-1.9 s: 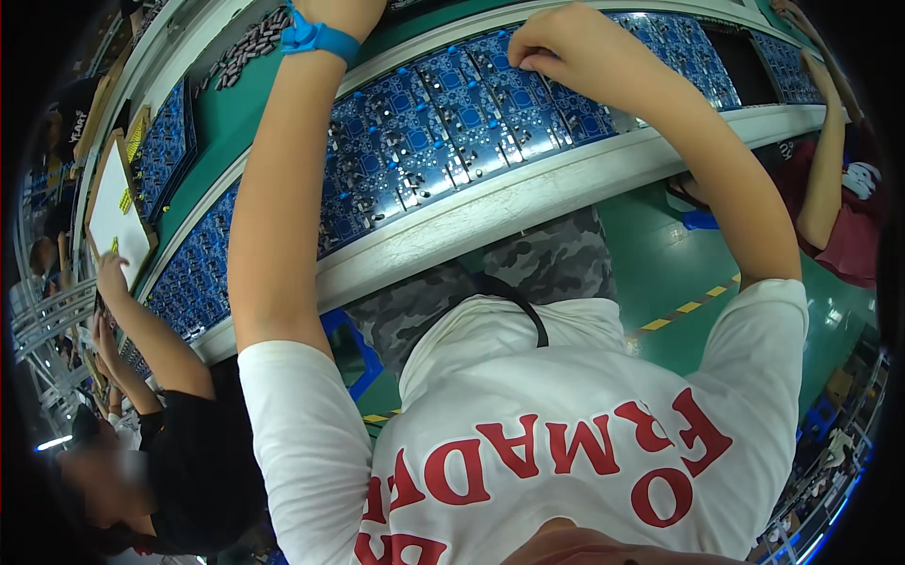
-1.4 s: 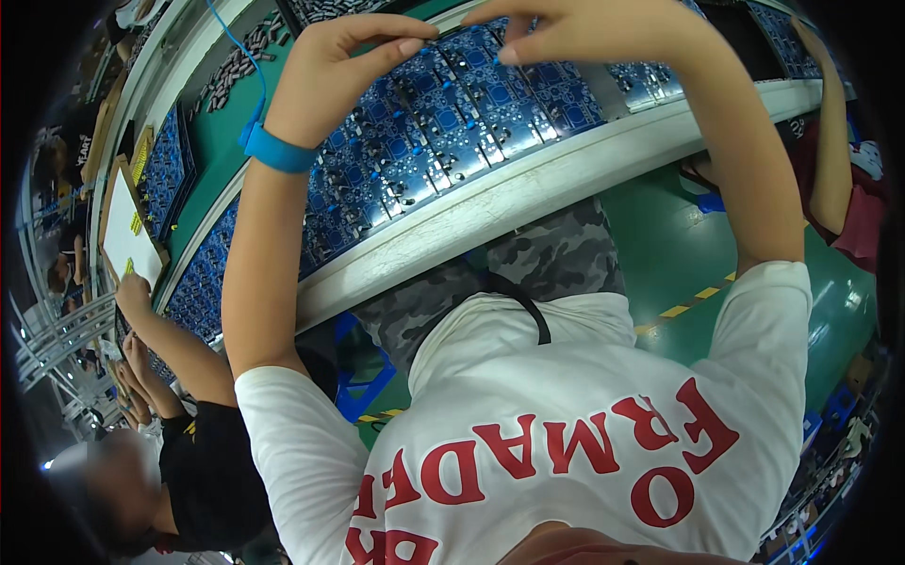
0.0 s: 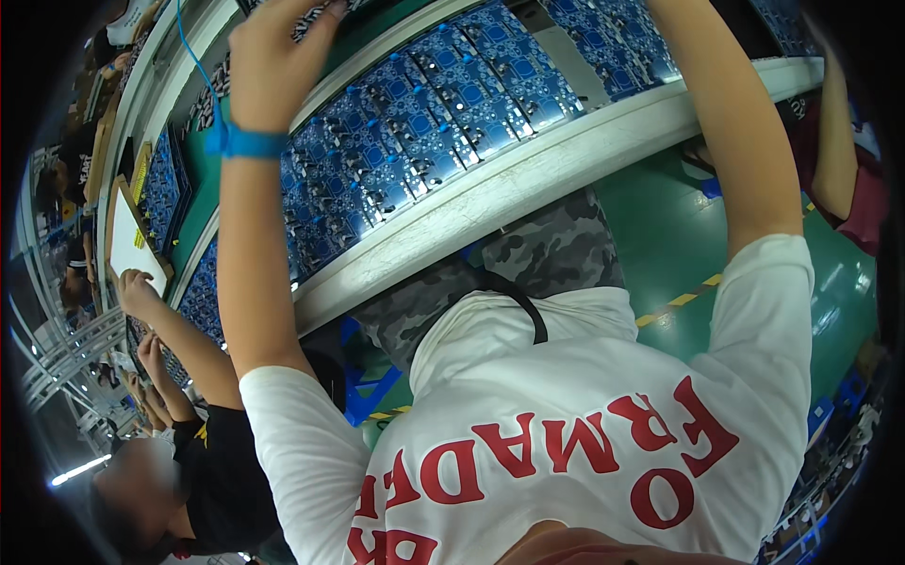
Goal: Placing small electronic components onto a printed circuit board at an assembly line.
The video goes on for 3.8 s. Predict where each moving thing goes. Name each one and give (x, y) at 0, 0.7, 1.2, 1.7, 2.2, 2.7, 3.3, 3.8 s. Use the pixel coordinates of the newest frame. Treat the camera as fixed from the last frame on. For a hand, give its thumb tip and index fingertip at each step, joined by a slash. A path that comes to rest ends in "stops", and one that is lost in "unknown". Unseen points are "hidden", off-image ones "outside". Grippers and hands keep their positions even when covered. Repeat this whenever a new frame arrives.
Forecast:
small black capacitor: hidden hidden hidden (404, 41) (453, 125) (476, 156) (489, 152) hidden
left hand: (329, 7)/outside outside/(318, 0) outside (381, 37)/(394, 20) (441, 133)/(451, 119) (454, 153)/(477, 142) (460, 156)/(489, 130) (317, 1)/outside
right hand: outside (510, 87)/(502, 83) (504, 88)/(498, 82) (540, 66)/(527, 49) outside outside outside outside

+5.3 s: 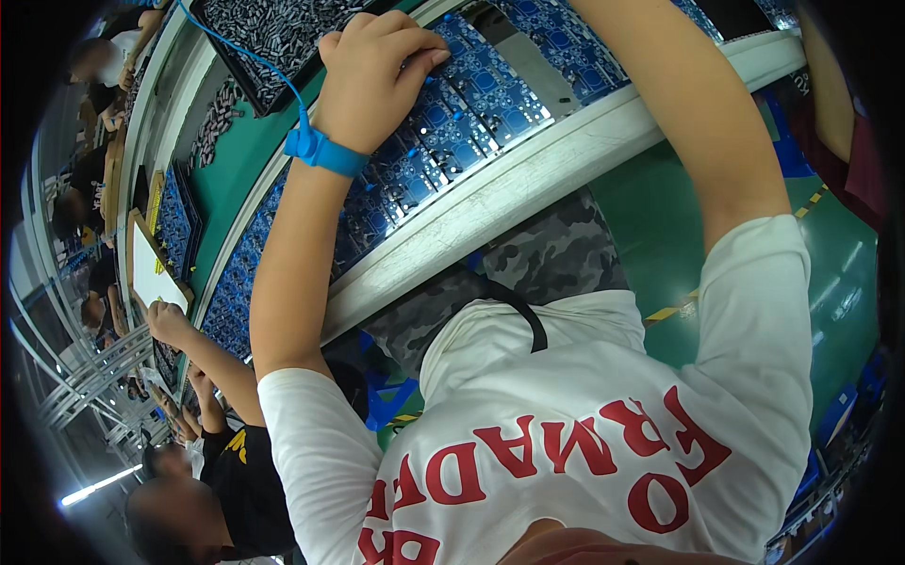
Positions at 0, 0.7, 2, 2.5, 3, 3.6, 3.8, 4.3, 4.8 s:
small black capacitor: hidden hidden (377, 29) (436, 80) (469, 100) hidden hidden hidden hidden
left hand: (434, 53)/(436, 47) (432, 44)/(435, 35) (350, 43)/(354, 26) (420, 79)/(424, 68) (458, 95)/(466, 90) (300, 39)/(299, 22) (302, 30)/(299, 18) (341, 12)/(336, 20) (431, 95)/(442, 82)
right hand: outside outside (479, 49)/(479, 47) outside outside (469, 17)/(460, 15) (523, 81)/(517, 77) (534, 79)/(532, 75) (504, 19)/(491, 23)

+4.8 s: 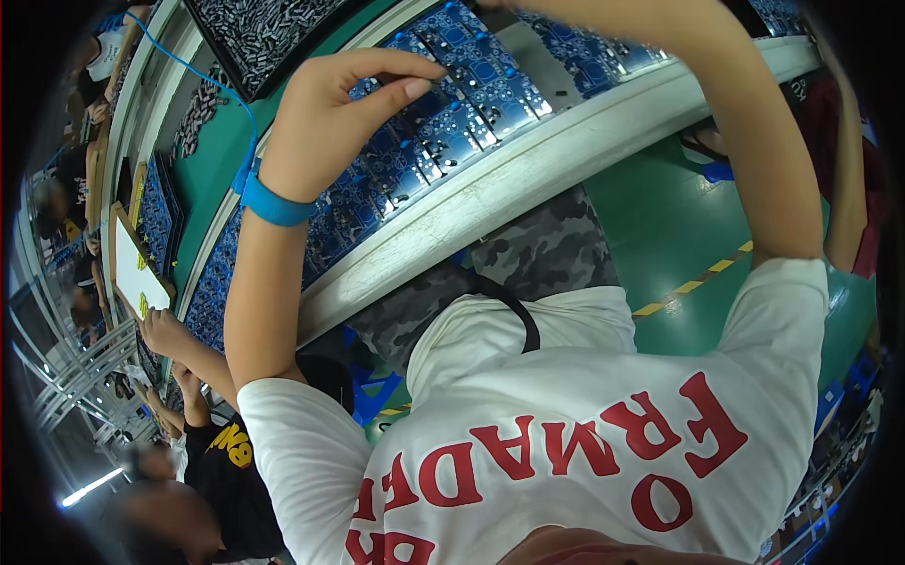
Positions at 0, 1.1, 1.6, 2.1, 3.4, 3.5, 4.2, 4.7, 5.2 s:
small black capacitor: (437, 81) (489, 137) hidden hidden hidden hidden hidden hidden hidden
small black capacitor: hidden hidden hidden hidden hidden hidden hidden (420, 21) (477, 34)
left hand: (422, 86)/(433, 73) (458, 135)/(483, 124) (516, 142)/(512, 142) (550, 107)/(547, 103) (504, 142)/(500, 132) (467, 105)/(458, 106) outside (405, 28)/(414, 12) (467, 31)/(466, 27)
right hand: (502, 9)/(487, 13) outside outside (719, 34)/(717, 22) (677, 47)/(676, 38) (705, 39)/(700, 28) outside outside outside

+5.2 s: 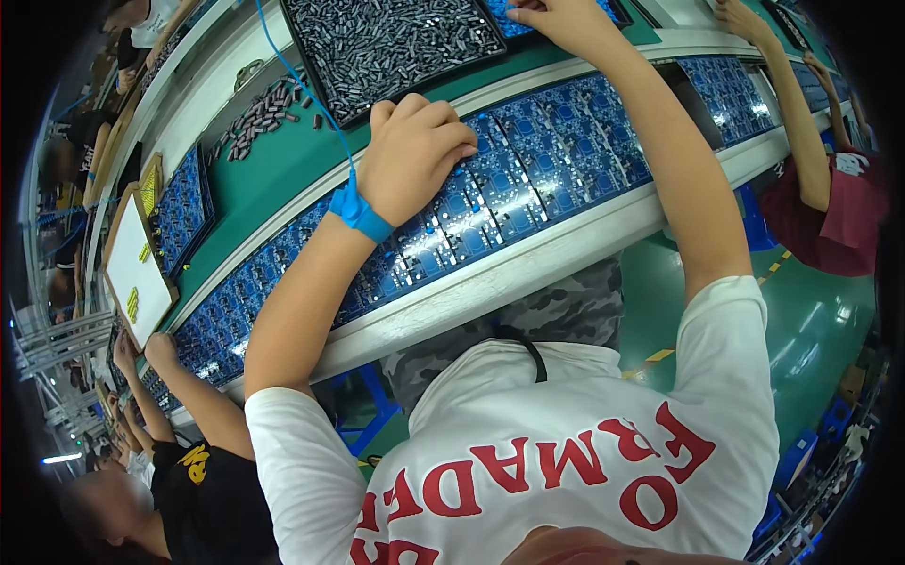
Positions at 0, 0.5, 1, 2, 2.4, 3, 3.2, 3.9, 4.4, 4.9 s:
small black capacitor: hidden hidden hidden hidden (442, 151) (487, 193) (485, 192) hidden hidden hidden
left hand: (466, 148)/(466, 145) (464, 149)/(465, 145) (473, 152)/(470, 148) (434, 100)/(426, 98) (434, 151)/(439, 144) (474, 193)/(482, 185) (472, 191)/(482, 184) (389, 49)/(390, 44) (387, 47)/(378, 51) (434, 146)/(438, 136)
right hand: (513, 13)/(515, 10) outside outside (510, 145)/(506, 140) (513, 143)/(505, 137) (518, 8)/(522, 7) (522, 4)/(526, 3) (515, 166)/(512, 161) (532, 177)/(527, 171) (528, 163)/(512, 151)

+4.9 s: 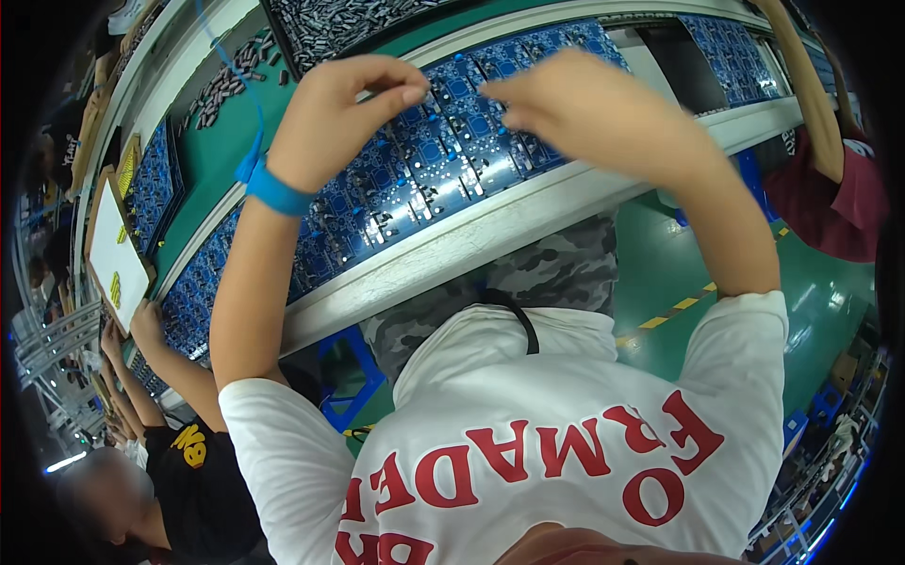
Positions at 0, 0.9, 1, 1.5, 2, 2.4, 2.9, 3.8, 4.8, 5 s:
small black capacitor: (426, 93) (483, 183) (483, 184) (482, 187) hidden hidden hidden hidden hidden hidden
small black capacitor: hidden hidden hidden hidden hidden hidden hidden (462, 72) (488, 82) (494, 80)
left hand: (411, 90)/(417, 81) (467, 179)/(487, 175) (467, 176)/(486, 176) (469, 177)/(489, 179) (375, 31)/(394, 17) outside (403, 18)/(407, 13) (444, 73)/(459, 59) (469, 79)/(491, 74) (475, 77)/(498, 72)
right hand: (517, 109)/(499, 97) outside outside outside outside (519, 34)/(509, 28) (517, 38)/(510, 38) outside outside outside

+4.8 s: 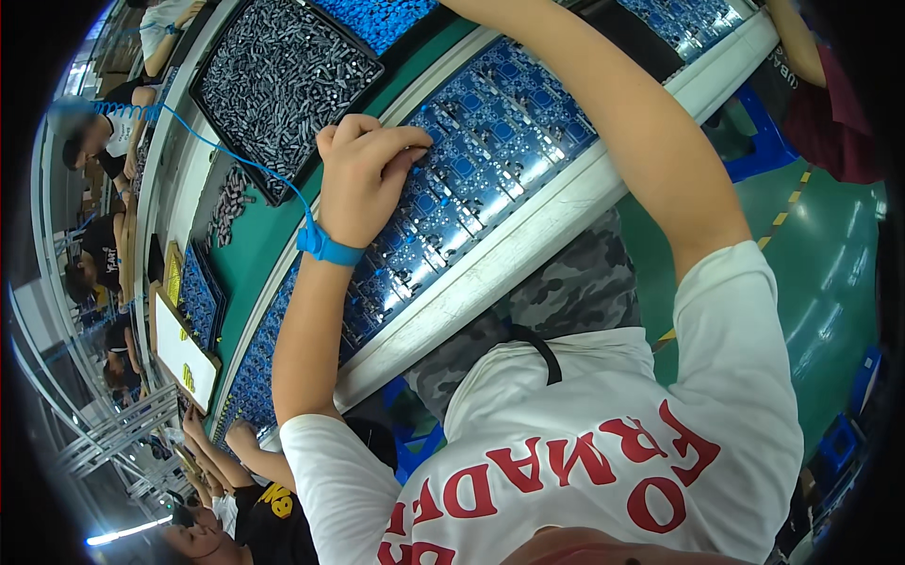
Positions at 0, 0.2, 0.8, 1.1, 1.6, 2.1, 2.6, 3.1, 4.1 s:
small black capacitor: hidden hidden hidden hidden hidden (416, 154) (460, 174) (463, 181) hidden
small blue disc capacitor: hidden hidden (402, 50) (447, 108) (458, 123) hidden hidden hidden hidden
left hand: (411, 153)/(425, 142) (414, 149)/(430, 138) (317, 104)/(320, 85) (305, 85)/(308, 78) (373, 138)/(378, 124) (407, 159)/(412, 143) (449, 174)/(453, 169) (455, 180)/(460, 175) (303, 110)/(297, 104)
right hand: outside outside (415, 53)/(408, 39) (450, 107)/(442, 99) (465, 115)/(461, 115) (467, 121)/(459, 115) (395, 17)/(399, 15) outside (498, 151)/(496, 146)

